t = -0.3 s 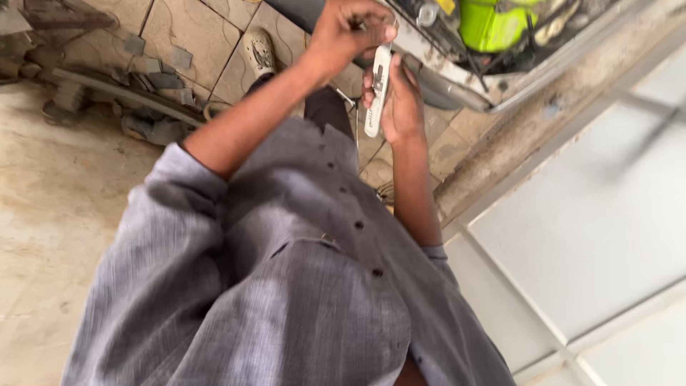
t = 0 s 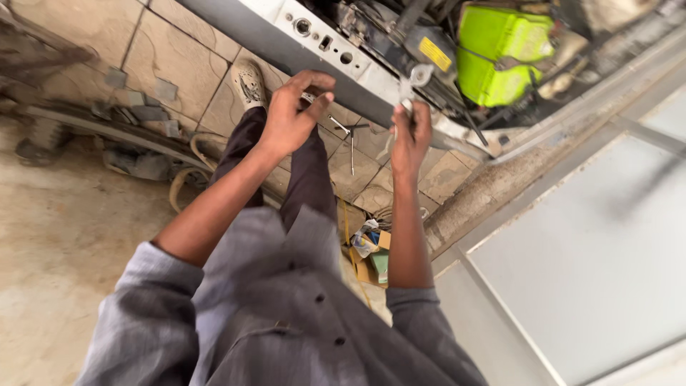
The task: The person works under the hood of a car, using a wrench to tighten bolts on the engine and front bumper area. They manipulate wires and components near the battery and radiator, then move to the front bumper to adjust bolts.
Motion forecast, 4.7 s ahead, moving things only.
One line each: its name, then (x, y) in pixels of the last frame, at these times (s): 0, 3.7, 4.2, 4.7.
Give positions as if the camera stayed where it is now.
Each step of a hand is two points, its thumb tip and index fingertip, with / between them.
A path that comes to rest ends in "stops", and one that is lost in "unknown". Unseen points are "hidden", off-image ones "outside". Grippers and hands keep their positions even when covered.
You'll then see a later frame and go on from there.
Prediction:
white-handled adjustable wrench: (403, 112) outside (429, 11) (427, 9)
right hand: (403, 109)/(402, 111) outside outside outside

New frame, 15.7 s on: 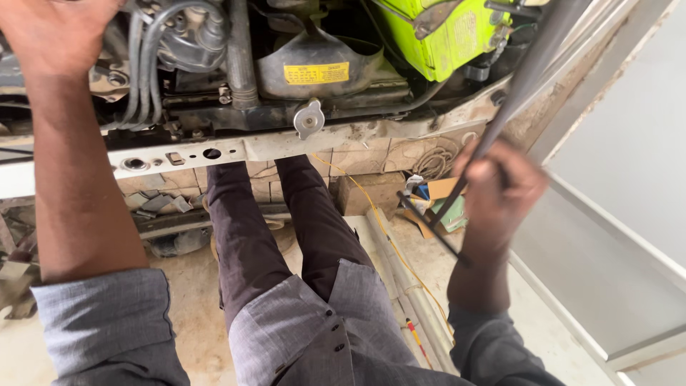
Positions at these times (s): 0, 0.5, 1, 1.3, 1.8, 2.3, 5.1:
long T-handle socket wrench: (499, 122) (314, 224) (250, 203) (223, 175) (348, 107) hidden hidden
right hand: (479, 163)/(473, 154) (355, 213)/(360, 204) (323, 224)/(329, 187) (358, 301)/(353, 212) (447, 174)/(458, 154) outside unknown

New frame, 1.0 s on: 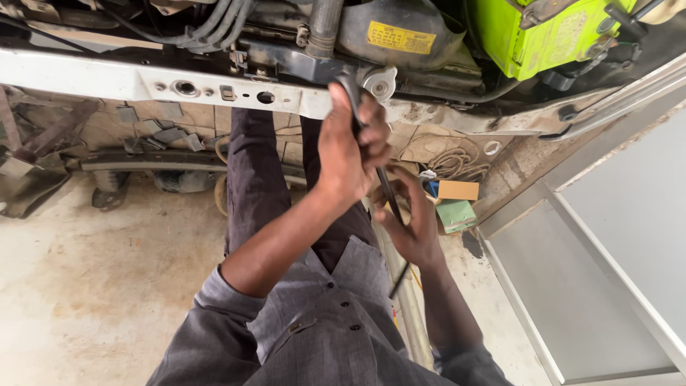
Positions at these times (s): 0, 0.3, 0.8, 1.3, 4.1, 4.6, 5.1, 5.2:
long T-handle socket wrench: (383, 180) (383, 148) (526, 110) hidden hidden hidden outside (469, 11)
left hand: (329, 94)/(365, 125) (305, 52)/(349, 84) (437, 43)/(440, 18) (421, 52)/(420, 15) (406, 60)/(415, 31) (412, 62)/(423, 33) stops
right hand: (376, 213)/(389, 176) (397, 300)/(414, 208) (533, 194)/(552, 177) outside unknown

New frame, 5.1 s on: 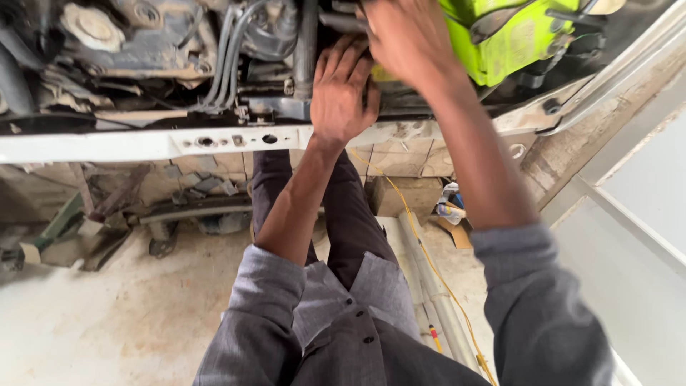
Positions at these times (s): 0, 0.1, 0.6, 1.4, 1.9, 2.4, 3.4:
long T-handle socket wrench: (348, 17) (384, 37) (537, 90) (521, 62) (502, 39) stops
left hand: (369, 82)/(370, 54) (365, 83)/(367, 56) (359, 82)/(364, 61) (359, 83)/(368, 64) (360, 80)/(368, 60) (446, 131)/(448, 92) (353, 77)/(333, 49)
right hand: (379, 35)/(374, 21) (395, 55)/(390, 41) (476, 169)/(474, 163) (459, 126)/(483, 84) unknown

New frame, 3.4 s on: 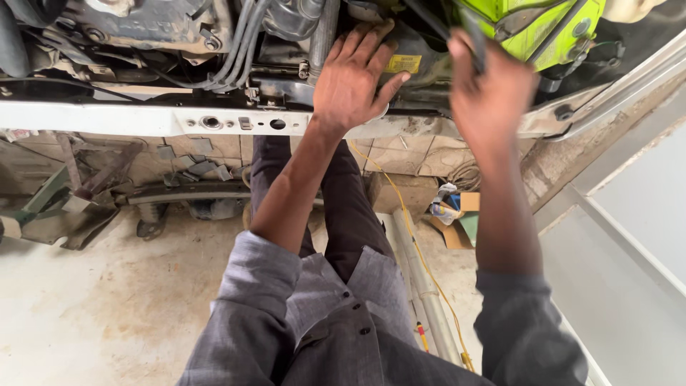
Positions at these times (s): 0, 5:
dark T-handle socket wrench: (445, 26) outside
left hand: (407, 74)/(390, 42) outside
right hand: (459, 42)/(462, 38) outside

